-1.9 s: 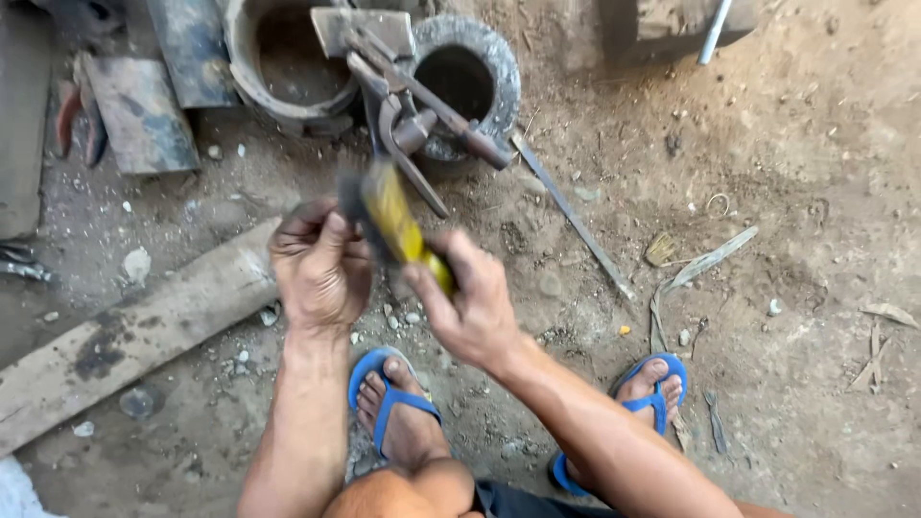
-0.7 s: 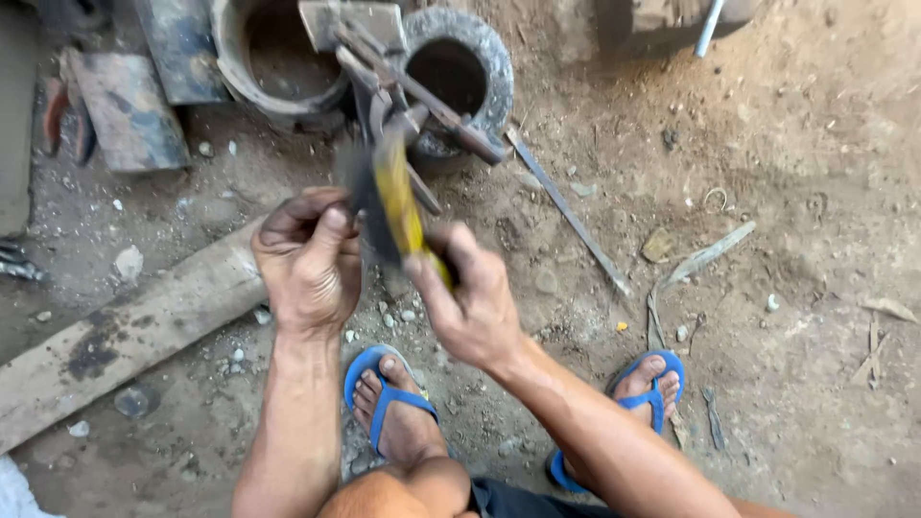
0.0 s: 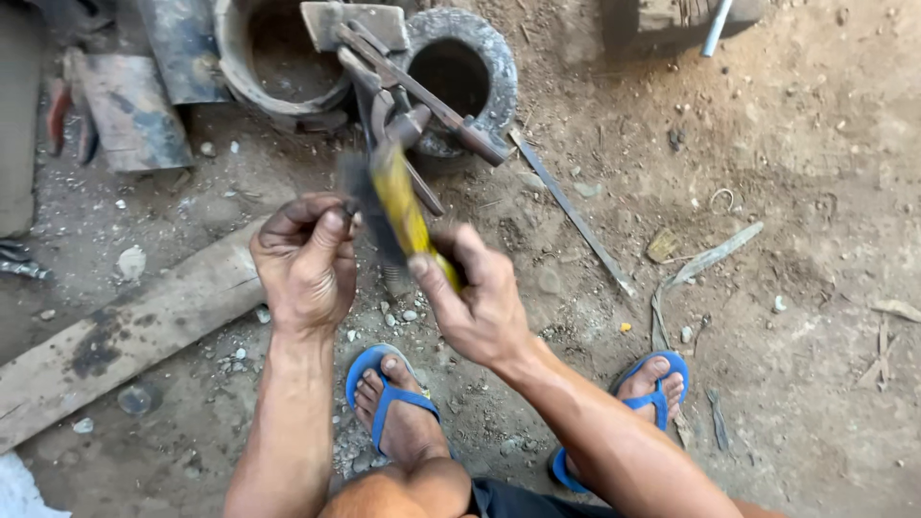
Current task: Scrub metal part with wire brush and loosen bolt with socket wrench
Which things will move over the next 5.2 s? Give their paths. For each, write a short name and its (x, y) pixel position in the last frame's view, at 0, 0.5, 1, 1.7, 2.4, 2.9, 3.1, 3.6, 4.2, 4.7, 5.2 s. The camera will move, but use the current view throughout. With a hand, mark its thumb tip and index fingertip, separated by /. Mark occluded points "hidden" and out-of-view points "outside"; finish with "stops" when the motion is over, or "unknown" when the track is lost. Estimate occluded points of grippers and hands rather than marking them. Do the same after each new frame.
yellow wire brush: (403, 219) (404, 227) (420, 191) (390, 223) (389, 176) (410, 186) (396, 221) (464, 182) (435, 179) (411, 171) (383, 171)
small dark bolt: (350, 210) (342, 205) (346, 199) (327, 208) (352, 213) (354, 202) (333, 185) (320, 163) (340, 189) (350, 210) (350, 216)
left hand: (343, 211)/(334, 207) (336, 201)/(326, 195) (339, 207)/(338, 192) (319, 212)/(308, 203) (345, 208)/(337, 202) (344, 214)/(338, 201) (326, 192)/(312, 177) (307, 168)/(311, 157) (341, 202)/(332, 184) (351, 223)/(338, 209) (351, 228)/(337, 216)
right hand: (418, 262)/(418, 254) (419, 271)/(424, 254) (431, 236)/(429, 230) (403, 264)/(409, 255) (401, 228)/(403, 218) (419, 240)/(422, 220) (404, 267)/(417, 257) (468, 221)/(462, 214) (438, 223)/(437, 209) (418, 222)/(418, 204) (398, 222)/(404, 193)

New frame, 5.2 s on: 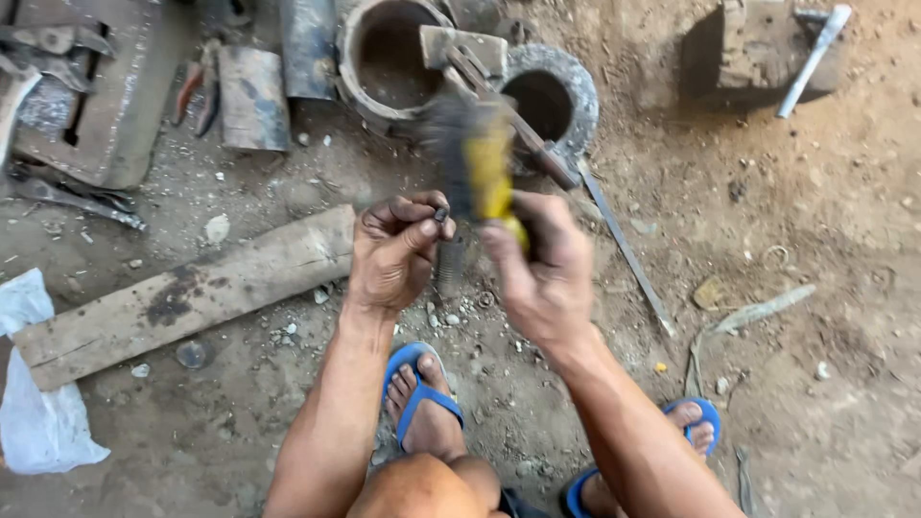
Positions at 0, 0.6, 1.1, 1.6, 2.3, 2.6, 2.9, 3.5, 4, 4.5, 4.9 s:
yellow wire brush: (486, 180) (497, 220) (467, 200) (488, 239) (481, 220) (476, 226) (476, 208) (493, 193) (503, 244) (515, 205) (491, 246)
small dark bolt: (440, 216) (444, 214) (436, 207) (428, 200) (419, 199) (436, 216) (442, 218) (456, 222) (446, 205) (456, 214) (442, 207)
left hand: (439, 227)/(429, 214) (443, 223)/(433, 209) (439, 222)/(435, 217) (429, 211)/(415, 198) (428, 217)/(416, 206) (434, 219)/(419, 203) (435, 218)/(430, 205) (458, 222)/(450, 208) (443, 219)/(437, 203) (453, 221)/(447, 205) (442, 216)/(432, 198)
right hand: (490, 226)/(500, 202) (504, 253)/(502, 238) (472, 232)/(485, 204) (495, 273)/(504, 255) (500, 261)/(510, 241) (485, 261)/(497, 236) (487, 247)/(496, 225) (494, 238)/(496, 218) (499, 278)/(505, 268) (502, 247)/(499, 242) (484, 286)/(489, 277)

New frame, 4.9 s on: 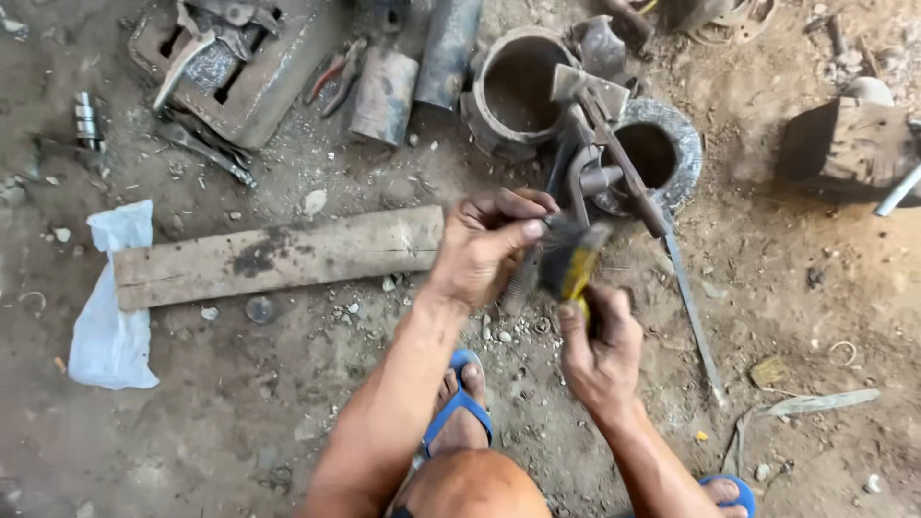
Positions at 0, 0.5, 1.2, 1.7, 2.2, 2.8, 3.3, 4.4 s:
yellow wire brush: (576, 269) (665, 227) (860, 136) (753, 156) stops
small dark bolt: (550, 222) (517, 217) (554, 285) (568, 283) hidden hidden hidden (721, 327)
rusty metal part with curved lever: (612, 152) (612, 152) (612, 152) (612, 152) (612, 163) (567, 174) (735, 198) (634, 208)
left hand: (548, 230)/(541, 212) (514, 220)/(518, 190) (549, 291)/(556, 280) (566, 283)/(568, 274) (629, 136)/(536, 109) (586, 162)/(518, 103) (798, 152)/(744, 144) (601, 205)/(656, 235)
right hand: (568, 304)/(574, 297) (646, 265)/(650, 262) (865, 175)/(860, 161) (623, 275)/(628, 241) (737, 243)/(732, 227) (823, 345)/(796, 327) (725, 246)/(736, 262) (724, 340)/(723, 324)

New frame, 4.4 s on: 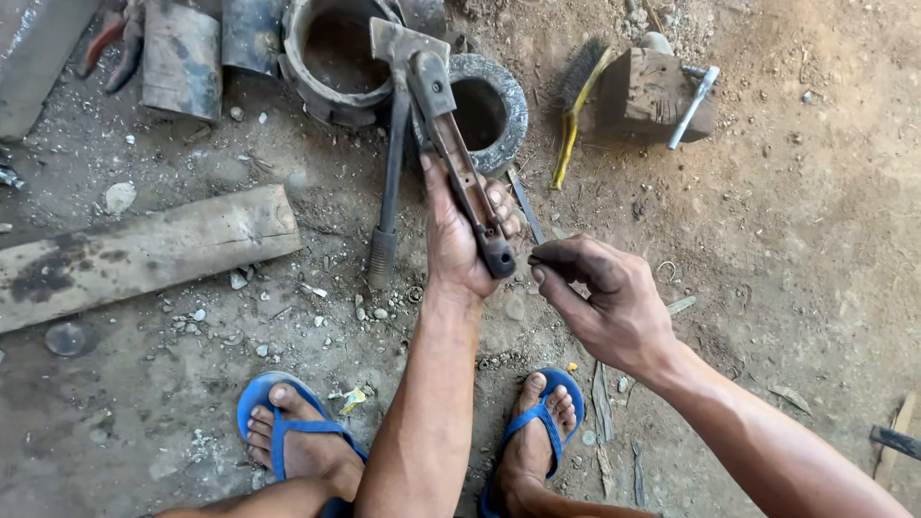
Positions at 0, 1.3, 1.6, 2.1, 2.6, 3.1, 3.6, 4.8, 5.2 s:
small dark bolt: (534, 260) (514, 264) (512, 261) (512, 258) (516, 262) (519, 267) (518, 270) hidden hidden
rusty metal part with curved lever: (458, 161) (444, 160) (454, 153) (475, 150) (491, 149) (491, 151) (494, 157) (484, 173) (487, 174)
left hand: (422, 160)/(479, 185) (408, 151)/(468, 184) (422, 155)/(474, 186) (452, 150)/(484, 182) (466, 142)/(493, 170) (464, 147)/(497, 178) (468, 162)/(496, 189) (452, 176)/(511, 217) (458, 181)/(513, 216)
right hand: (537, 271)/(535, 256) (518, 269)/(517, 260) (517, 268)/(515, 256) (518, 264)/(516, 254) (518, 269)/(520, 256) (517, 276)/(520, 257) (514, 280)/(528, 271) (510, 289)/(537, 311) (515, 287)/(537, 307)

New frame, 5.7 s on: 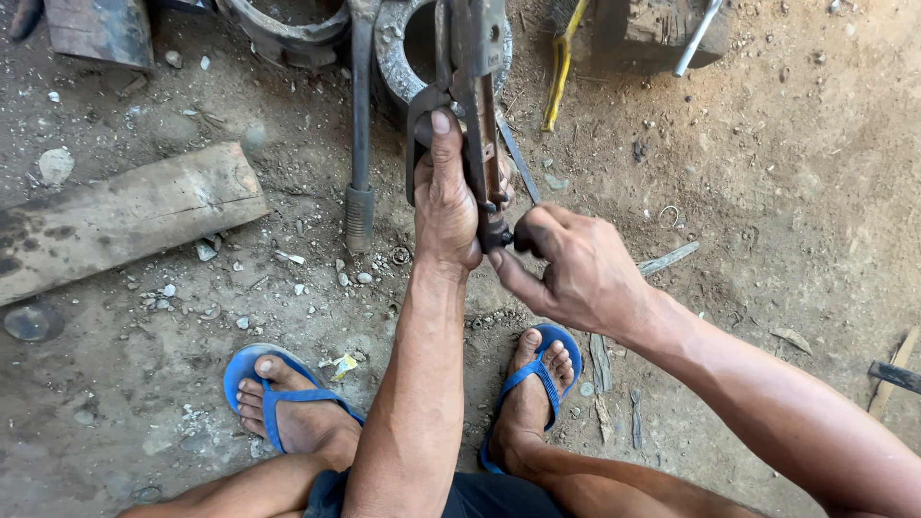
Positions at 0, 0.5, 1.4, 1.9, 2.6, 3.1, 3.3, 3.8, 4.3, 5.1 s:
small dark bolt: (507, 239) (505, 232) (481, 232) (468, 231) (520, 236) (505, 240) (506, 237) (498, 231) (480, 238) (482, 238)
rusty metal part with curved lever: (473, 109) (470, 108) (495, 105) (423, 106) (480, 119) (454, 125) (456, 125) (456, 115) stops
silver ratchet socket wrench: (701, 32) (701, 32) (701, 32) (706, 23) (560, 144) (548, 205) (525, 180) (554, 184) (520, 253) (508, 305)
left hand: (442, 120)/(487, 161) (437, 114)/(488, 165) (476, 114)/(507, 147) (410, 133)/(434, 140) (516, 159)/(512, 145) (498, 167)/(494, 160) (499, 158)/(496, 161) (439, 104)/(483, 135) (444, 110)/(470, 146) (446, 119)/(474, 156)
right hand: (497, 249)/(518, 249) (507, 245)/(526, 242) (511, 241)/(531, 256) outside (543, 178)/(575, 135) (544, 203)/(534, 163) (538, 202)/(528, 154) (565, 215)/(551, 145) (541, 262)/(514, 214) (529, 259)/(505, 252)

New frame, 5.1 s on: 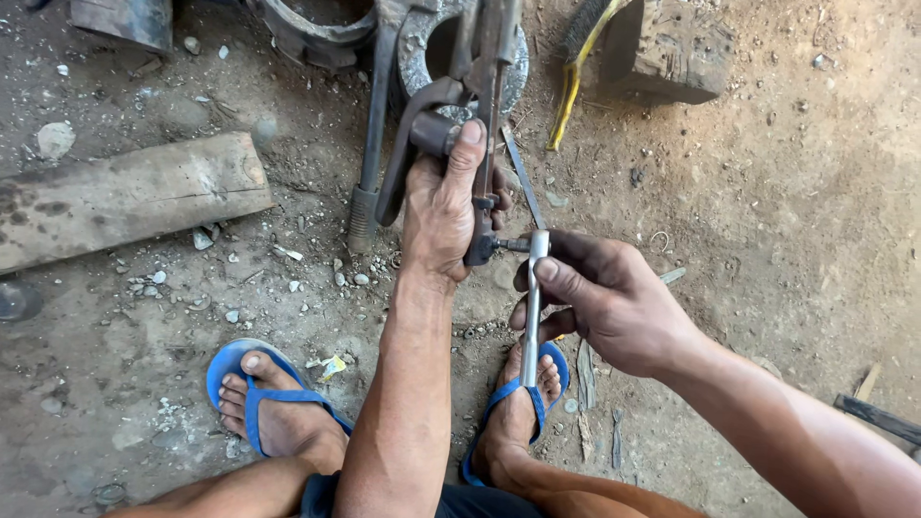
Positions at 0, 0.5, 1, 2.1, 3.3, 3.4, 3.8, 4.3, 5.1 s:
small dark bolt: (495, 243) (491, 241) (492, 247) (501, 247) (511, 248) (512, 247) (520, 238) (525, 228) (519, 243)
rusty metal part with curved lever: (482, 122) (469, 125) (474, 137) (482, 142) (494, 147) (493, 146) (497, 157) (496, 159) (510, 160)
silver ratchet socket wrench: (534, 302) (529, 253) (531, 219) (540, 252) (558, 297) (568, 300) (595, 240) (623, 282) (688, 324)
left hand: (472, 126)/(493, 164) (451, 123)/(481, 161) (464, 128)/(492, 186) (471, 133)/(494, 180) (488, 138)/(494, 169) (487, 140)/(494, 170) (495, 149)/(503, 169) (488, 139)/(511, 168) (518, 146)/(510, 171)
right hand: (541, 267)/(515, 259) (534, 277)/(530, 213) (545, 252)/(523, 235) (533, 272)/(532, 230) (539, 266)/(523, 250) (549, 247)/(528, 251) (548, 257)/(542, 233) (567, 264)/(543, 242) (563, 282)/(538, 246)

